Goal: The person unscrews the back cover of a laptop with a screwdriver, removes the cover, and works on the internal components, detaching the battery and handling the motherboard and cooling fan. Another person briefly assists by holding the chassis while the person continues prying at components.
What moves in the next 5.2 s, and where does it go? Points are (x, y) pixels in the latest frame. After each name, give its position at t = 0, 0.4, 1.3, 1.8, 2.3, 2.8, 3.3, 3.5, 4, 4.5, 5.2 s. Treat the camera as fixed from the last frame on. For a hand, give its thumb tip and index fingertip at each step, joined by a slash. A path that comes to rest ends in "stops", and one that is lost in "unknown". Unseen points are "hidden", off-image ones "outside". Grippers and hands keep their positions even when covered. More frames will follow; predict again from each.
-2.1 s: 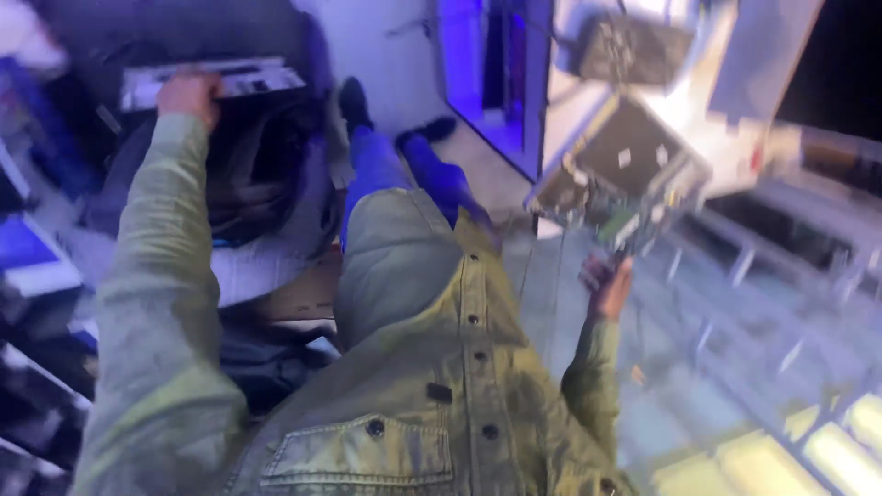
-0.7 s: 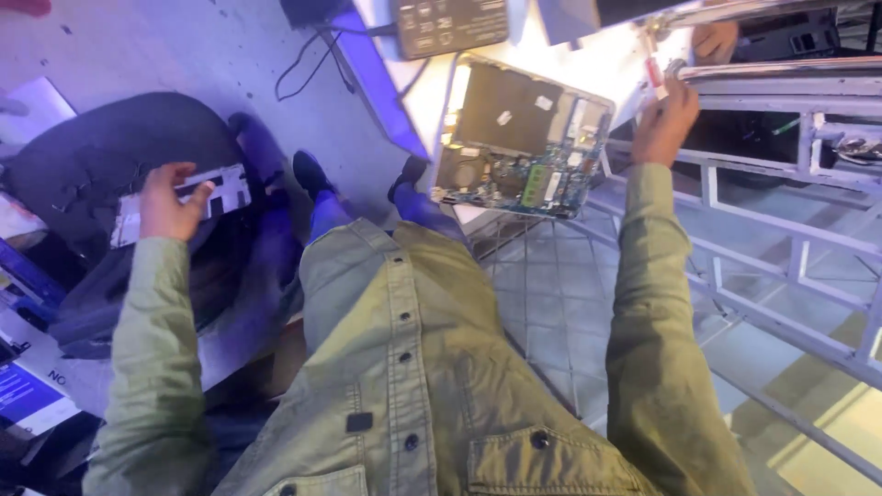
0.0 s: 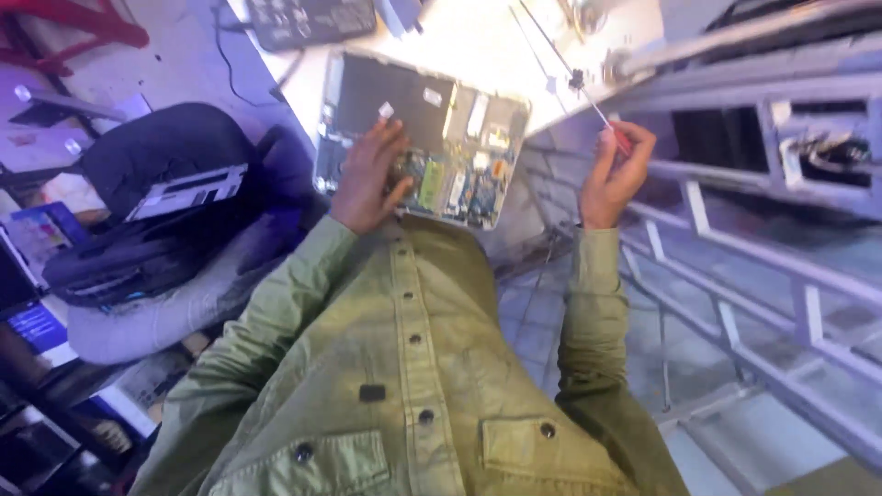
red-handled screwdriver: (601, 117) (612, 201) (493, 188) (487, 185) (461, 170) (433, 169) (430, 177) (433, 173) (431, 172) (440, 151) (452, 164)
left hand: (411, 181)/(407, 139) (410, 176)/(411, 143) (417, 157)/(411, 132) (417, 154)/(412, 131) (407, 140)/(411, 137) (426, 162)/(431, 166) (428, 162)/(420, 160) (423, 166)/(412, 180) (416, 162)/(409, 178) (435, 156)/(421, 166) (432, 164)/(427, 168)
right hand: (612, 130)/(618, 125) (668, 221)/(646, 201) (519, 200)/(485, 188) (508, 196)/(476, 184) (475, 175)/(455, 172) (457, 162)/(429, 203) (426, 186)/(400, 142) (431, 186)/(417, 125) (429, 177)/(389, 134) (432, 165)/(420, 94) (448, 168)/(437, 107)

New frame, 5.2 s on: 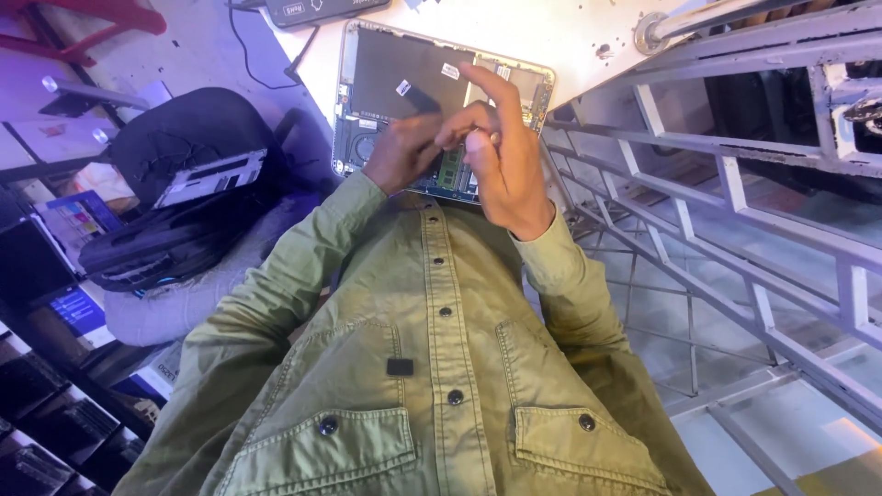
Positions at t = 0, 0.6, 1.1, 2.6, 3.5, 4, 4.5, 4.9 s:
red-handled screwdriver: (477, 135) (471, 126) (478, 126) (639, 145) (559, 187) (537, 178) (528, 179) (529, 179)
left hand: (451, 139)/(446, 143) (461, 138)/(444, 137) (456, 131)/(446, 139) (435, 136)/(434, 130) (423, 132)/(432, 131) (430, 131)/(432, 133) stops
right hand: (473, 139)/(460, 75) (474, 143)/(449, 87) (477, 137)/(442, 106) (704, 169)/(656, 151) (578, 193)/(536, 187) (552, 172)/(517, 175) stops

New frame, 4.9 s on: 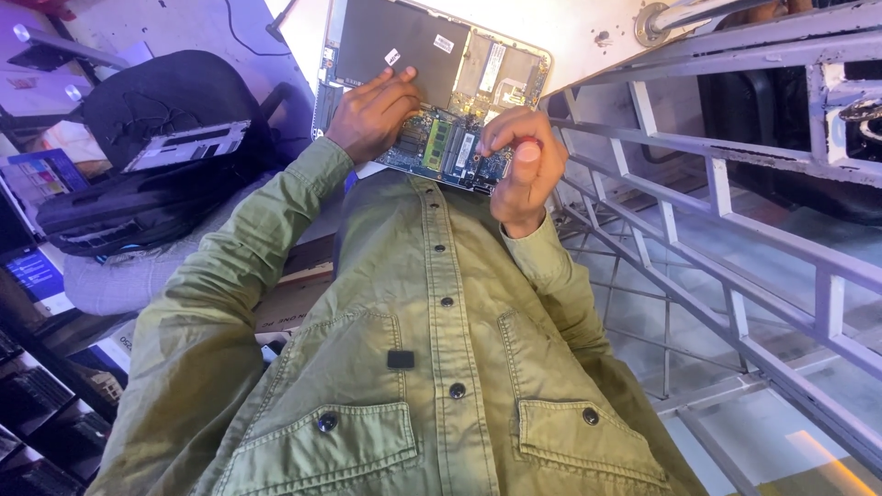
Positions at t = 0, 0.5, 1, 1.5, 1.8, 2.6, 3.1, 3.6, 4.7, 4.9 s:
red-handled screwdriver: (510, 150) (507, 149) (487, 117) (475, 112) (570, 131) (434, 155) (433, 157) (554, 95) (603, 124) (625, 131)
black laptop battery with white stickers: (402, 50) (402, 50) (402, 50) (402, 50) (402, 50) (405, 51) (410, 38) (470, 56) outside outside
left hand: (420, 107)/(417, 106) (419, 108)/(417, 107) (414, 103)/(418, 102) (415, 101)/(419, 102) (414, 102)/(419, 101) (414, 99)/(422, 101) (428, 82)/(429, 86) (446, 37)/(470, 47) (555, 6)/outside outside
right hand: (528, 145)/(493, 147) (523, 144)/(489, 146) (498, 110)/(455, 116) (490, 109)/(446, 111) (536, 127)/(534, 122) (432, 162)/(432, 110) (427, 160)/(432, 111) (542, 60)/(498, 76) (609, 35)/(607, 44) (641, 54)/(610, 46)

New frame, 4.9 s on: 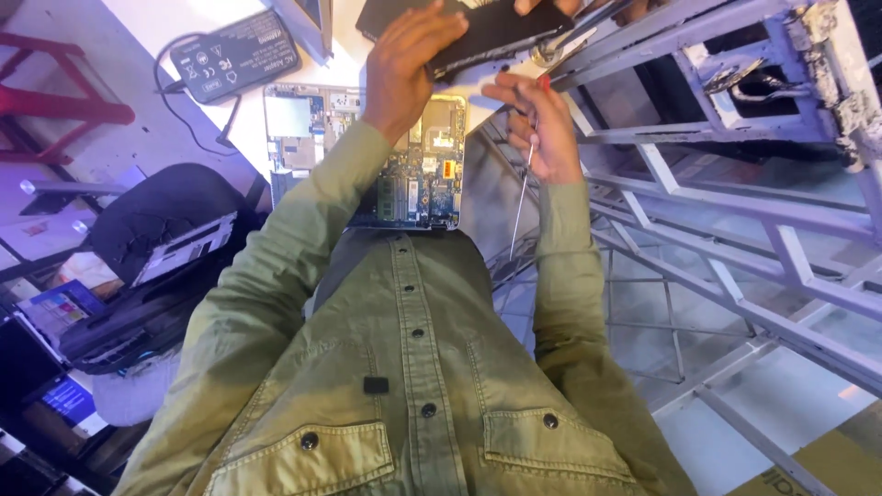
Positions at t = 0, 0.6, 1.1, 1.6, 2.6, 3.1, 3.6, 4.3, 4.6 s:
red-handled screwdriver: (532, 149) (471, 187) (399, 209) (384, 186) (402, 182) (399, 181) (395, 180) (392, 169) (393, 169)
plain black laptop battery: (493, 34) (385, 163) (328, 180) (311, 131) (334, 123) (335, 123) (335, 122) (326, 119) (325, 117)
left hand: (438, 47)/(460, 26) (349, 168)/(354, 147) (304, 216)/(279, 150) (304, 176)/(258, 105) (321, 171)/(288, 99) (324, 169)/(292, 99) (327, 170)/(293, 99) (319, 171)/(289, 104) (318, 167)/(291, 106)
right hand: (521, 84)/(496, 83) (440, 169)/(441, 159) (374, 182)/(373, 169) (358, 143)/(373, 117) (379, 145)/(394, 117) (364, 150)/(392, 123) (354, 166)/(391, 117) (346, 162)/(381, 113) (348, 162)/(381, 111)

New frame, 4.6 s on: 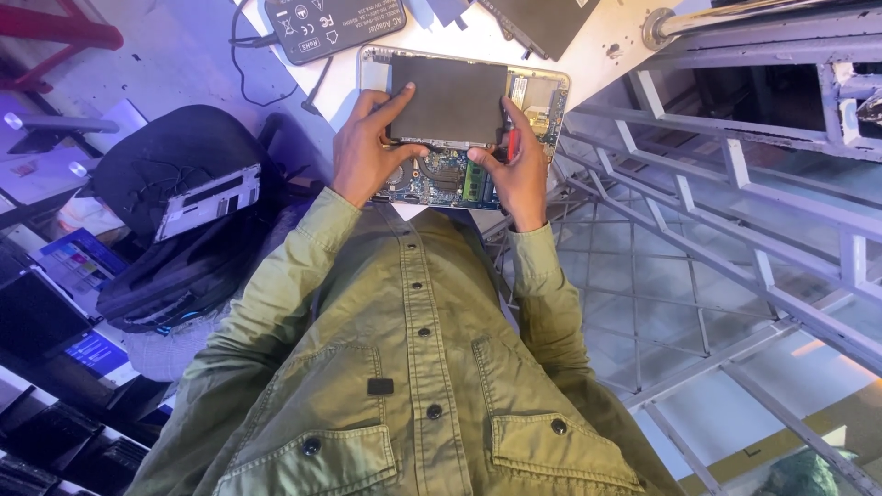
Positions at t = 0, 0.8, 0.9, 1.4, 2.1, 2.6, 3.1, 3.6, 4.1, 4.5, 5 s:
red-handled screwdriver: (513, 163) (513, 143) (518, 141) (510, 153) (516, 215) (528, 200) (509, 160) (511, 146) stops
plain black laptop battery: (446, 101) (443, 94) (445, 93) (443, 110) (406, 192) (420, 188) (446, 111) (451, 98) (449, 100) (446, 116) (441, 114)
left hand: (428, 152)/(412, 86) (415, 145)/(394, 81) (414, 145)/(395, 82) (411, 159)/(398, 104) (383, 173)/(373, 185) (398, 166)/(392, 166) (422, 135)/(383, 72) (433, 140)/(397, 74) (427, 147)/(396, 71) (420, 136)/(391, 91) (404, 130)/(383, 93)
right hand: (466, 151)/(505, 99) (470, 138)/(501, 112) (479, 132)/(502, 114) (477, 142)/(499, 120) (471, 199)/(479, 210) (470, 194)/(488, 188) (483, 144)/(493, 151) (490, 130)/(504, 122) (484, 148)/(499, 136) (490, 144)/(501, 143) (488, 139)/(492, 142)

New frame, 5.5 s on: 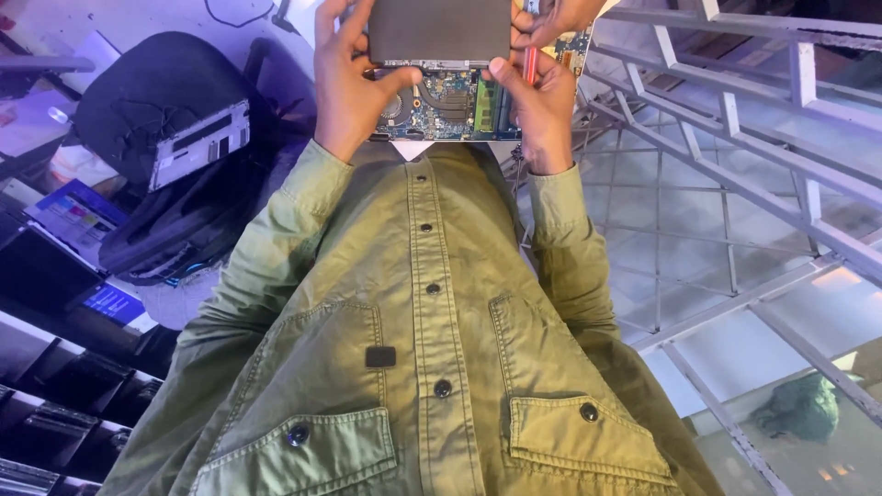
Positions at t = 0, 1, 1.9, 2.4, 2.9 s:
red-handled screwdriver: (529, 69) (523, 67) (521, 65) (510, 67) (501, 72)
plain black laptop battery: (440, 28) (432, 5) (433, 0) outside outside
left hand: (418, 72)/outside (412, 72)/outside (410, 66)/outside (403, 60)/outside (399, 52)/outside
right hand: (492, 62)/(499, 56) (485, 64)/(493, 53) (483, 63)/(500, 55) (474, 54)/(506, 0) (467, 57)/outside

